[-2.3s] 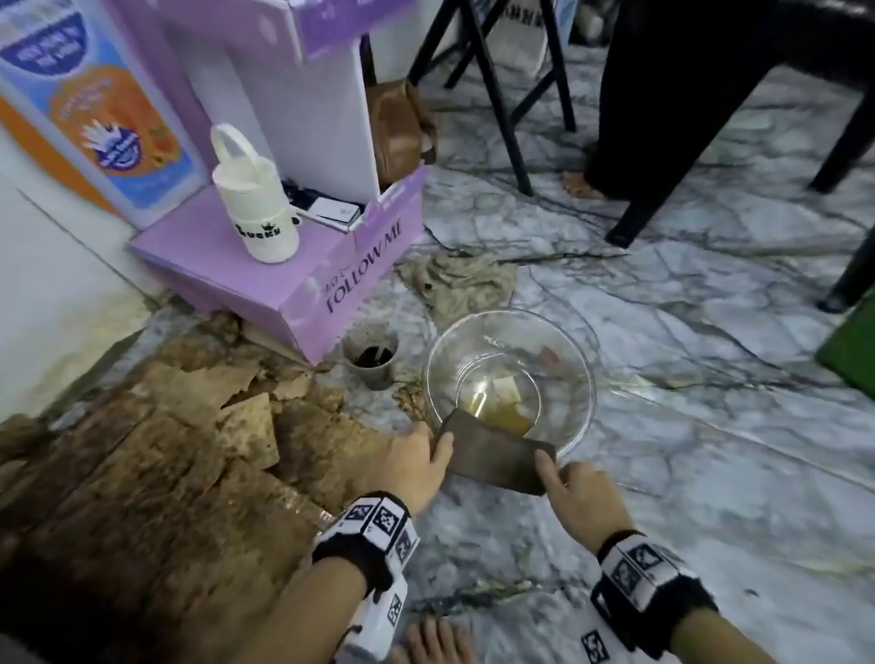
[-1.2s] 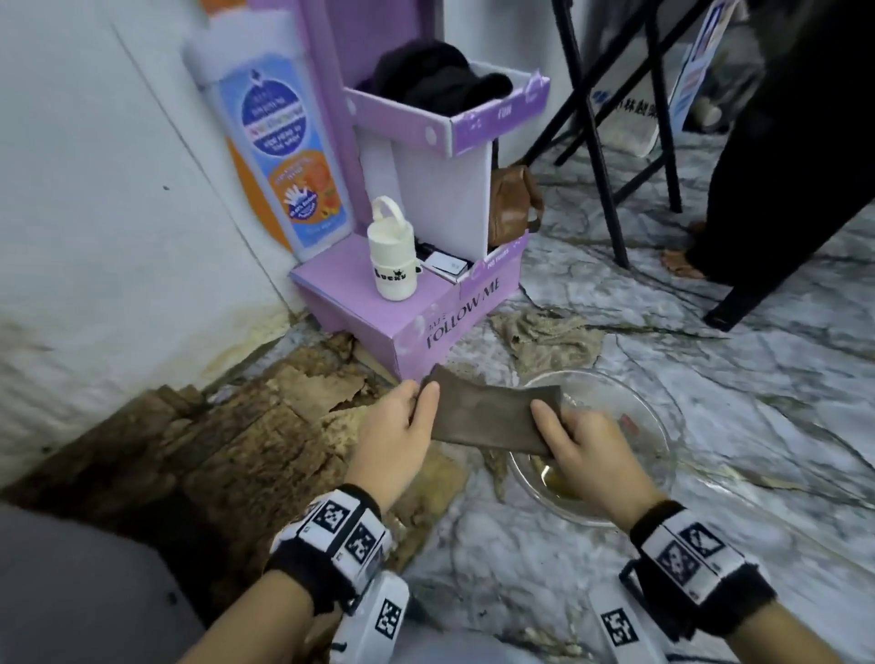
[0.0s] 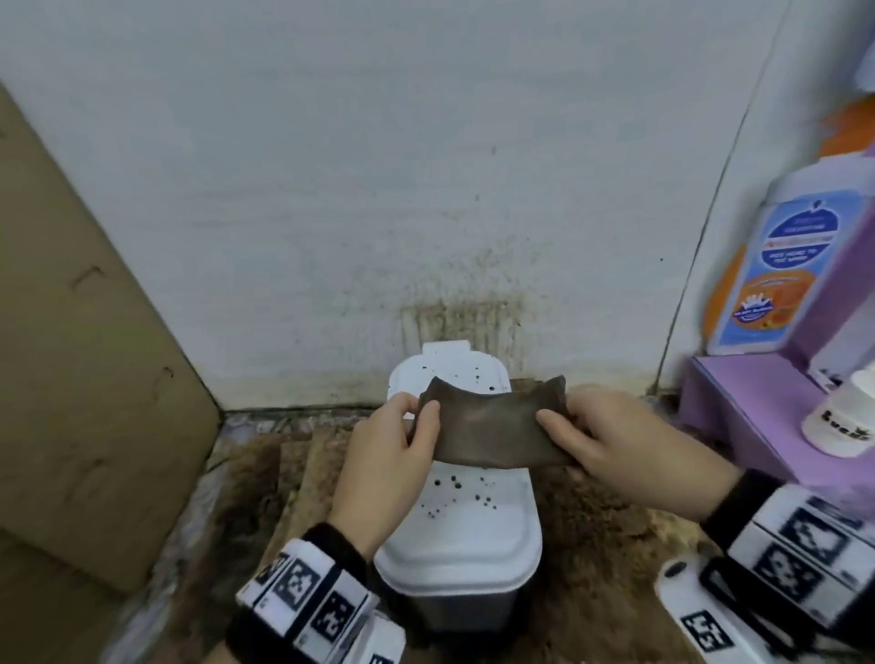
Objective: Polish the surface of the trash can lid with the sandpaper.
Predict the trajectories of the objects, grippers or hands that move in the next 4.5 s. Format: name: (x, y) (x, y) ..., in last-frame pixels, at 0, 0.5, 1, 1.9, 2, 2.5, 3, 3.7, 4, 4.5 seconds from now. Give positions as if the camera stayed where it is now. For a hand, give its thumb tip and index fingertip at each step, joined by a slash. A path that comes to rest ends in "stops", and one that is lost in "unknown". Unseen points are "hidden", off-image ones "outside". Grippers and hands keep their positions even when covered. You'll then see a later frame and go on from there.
dark brown sandpaper sheet: (494, 426) (483, 486) (463, 468) (473, 445) (473, 451) (473, 478) (481, 424) (480, 478) (478, 447) (480, 385)
grey trash can with white lid: (458, 493) (458, 493) (458, 493) (464, 491) (466, 493) (468, 492) (474, 490) (468, 493) (473, 492) (478, 488)
left hand: (437, 401)/(430, 436) (436, 444)/(423, 438) (446, 423)/(451, 415) (435, 536)/(369, 445) (437, 540)/(375, 451) (447, 562)/(385, 441) (446, 555)/(382, 440) (447, 559)/(387, 442) (447, 553)/(385, 441) (448, 550)/(388, 437)
right hand: (538, 412)/(570, 451) (525, 492)/(550, 527) (474, 510)/(467, 442) (460, 471)/(465, 416) (465, 470)/(466, 415) (458, 493)/(460, 430) (461, 428)/(465, 382) (466, 492)/(467, 430) (457, 449)/(461, 397) (459, 389)/(467, 351)

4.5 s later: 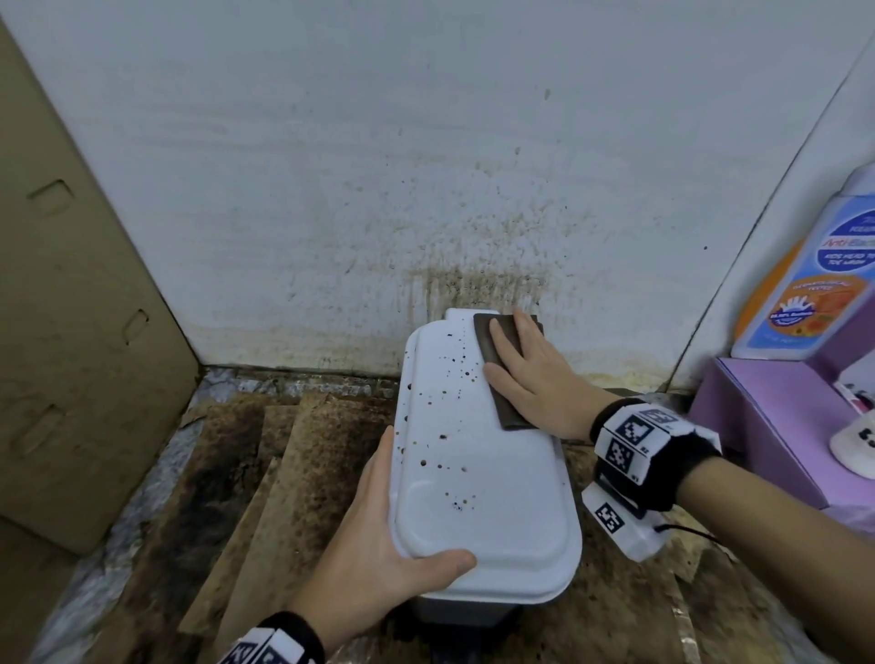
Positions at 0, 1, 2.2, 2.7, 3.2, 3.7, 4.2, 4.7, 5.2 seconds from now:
dark brown sandpaper sheet: (509, 364) (529, 490) (533, 467) (529, 446) (507, 357) (519, 409) (524, 445) (517, 388) (517, 378)
left hand: (474, 558)/(405, 414) (476, 563)/(414, 420) (479, 563)/(425, 426) (480, 561)/(422, 422) (477, 557)/(411, 412) (476, 562)/(410, 418) (478, 560)/(417, 423) (479, 564)/(408, 418) (478, 560)/(406, 416)
right hand: (486, 365)/(496, 323) (513, 513)/(531, 427) (521, 473)/(532, 400) (504, 452)/(524, 377) (482, 352)/(494, 312) (489, 418)/(506, 361) (487, 457)/(506, 384) (502, 385)/(531, 337) (502, 390)/(536, 338)

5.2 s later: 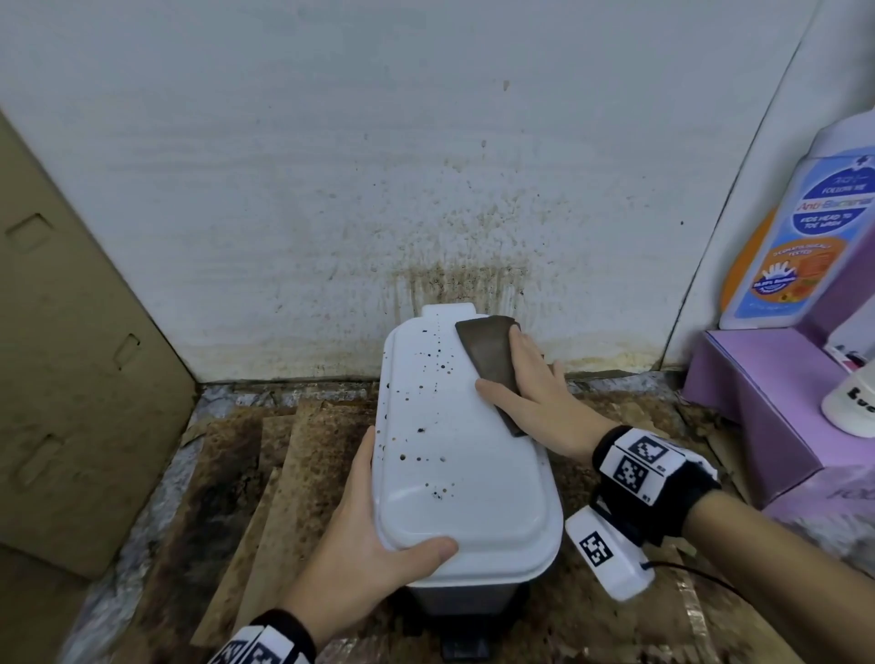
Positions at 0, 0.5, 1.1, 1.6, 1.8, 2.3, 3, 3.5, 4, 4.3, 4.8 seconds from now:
dark brown sandpaper sheet: (495, 367) (502, 382) (509, 445) (489, 346) (484, 340) (505, 407) (508, 476) (513, 490) (504, 453) (497, 413) (499, 435)
right hand: (479, 380)/(511, 326) (499, 395)/(515, 338) (494, 481)/(526, 382) (481, 351)/(496, 311) (479, 345)/(490, 306) (499, 423)/(523, 361) (490, 496)/(538, 408) (494, 536)/(542, 433) (495, 465)/(530, 396) (490, 413)/(515, 360) (482, 443)/(491, 381)

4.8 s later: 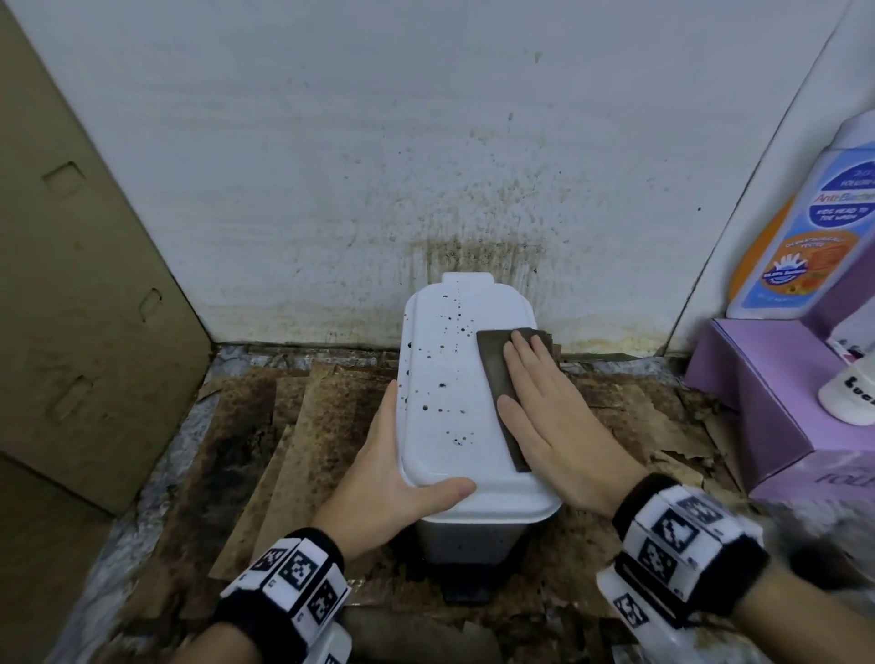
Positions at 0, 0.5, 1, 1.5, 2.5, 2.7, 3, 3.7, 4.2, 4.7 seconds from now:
dark brown sandpaper sheet: (515, 390) (511, 411) (475, 402) (439, 400) (452, 362) (450, 337) (447, 320) (445, 348) (446, 322) (451, 390)
grey trash can with white lid: (473, 429) (468, 432) (475, 434) (475, 433) (480, 417) (479, 409) (477, 407) (472, 404) (470, 403) (478, 407)
left hand: (475, 483)/(414, 367) (463, 500)/(410, 373) (444, 526)/(404, 375) (439, 526)/(410, 372) (470, 362)/(450, 316) (464, 331)/(450, 287) (462, 319)/(446, 278) (464, 346)/(449, 298) (467, 320)/(449, 278) (478, 394)/(464, 329)
right hand: (500, 395)/(509, 341) (503, 433)/(503, 406) (430, 411)/(443, 354) (392, 392)/(417, 342) (509, 409)/(526, 348) (511, 404)/(520, 344) (508, 404)/(518, 345) (501, 404)/(512, 347) (505, 407)/(512, 347) (507, 413)/(518, 350)

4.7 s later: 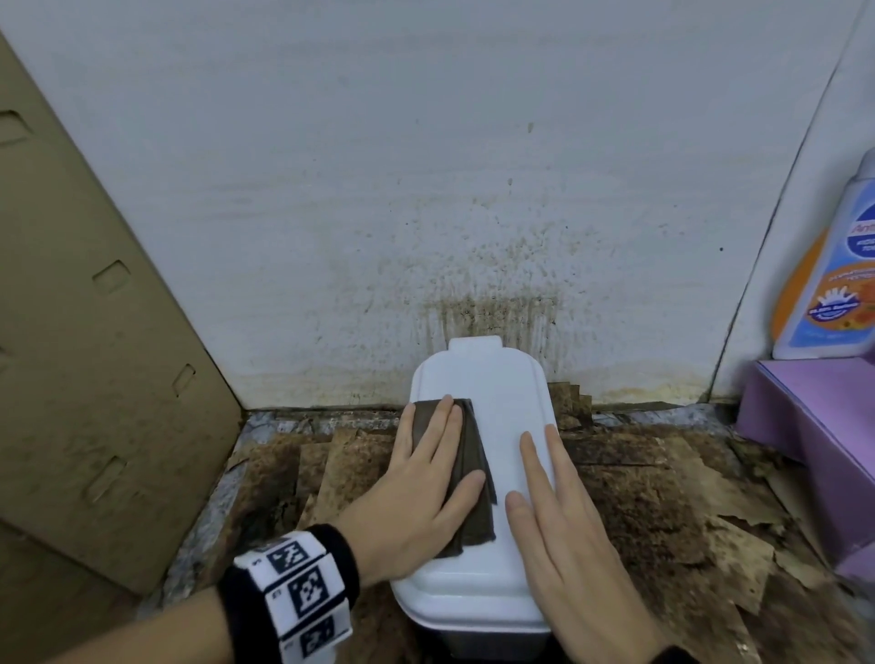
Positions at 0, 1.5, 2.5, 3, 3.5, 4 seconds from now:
dark brown sandpaper sheet: (455, 472) (466, 408) (453, 440) (450, 515) (447, 449) (446, 403)
grey trash can with white lid: (481, 496) (477, 499) (474, 509) (477, 518) (473, 512) (468, 512)
left hand: (484, 477)/(467, 404) (490, 409)/(475, 360) (479, 448)/(447, 381) (478, 530)/(441, 432) (474, 462)/(450, 384) (463, 403)/(446, 352)

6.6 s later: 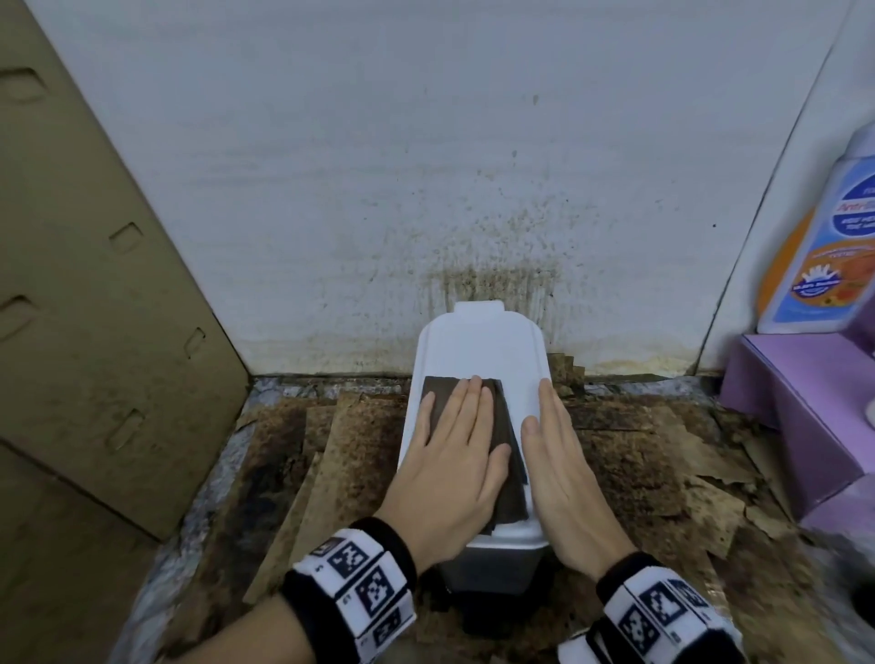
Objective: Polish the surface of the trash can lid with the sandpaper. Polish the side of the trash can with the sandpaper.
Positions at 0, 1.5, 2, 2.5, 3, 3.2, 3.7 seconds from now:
dark brown sandpaper sheet: (473, 445) (522, 428) (544, 447) (498, 457) (461, 449) (441, 454) (417, 455)
grey trash can with white lid: (481, 456) (480, 458) (480, 460) (430, 457) (407, 445) (405, 444) (398, 444)
left hand: (498, 449)/(482, 402) (455, 434)/(451, 397) (453, 431)/(448, 397) (466, 413)/(449, 374) (407, 418)/(392, 359) (392, 419)/(379, 364) (392, 423)/(361, 361)
right hand: (538, 422)/(541, 389) (503, 429)/(524, 369) (530, 426)/(558, 390) (493, 439)/(490, 388) (462, 452)/(463, 406) (440, 462)/(449, 412) (416, 460)/(420, 418)

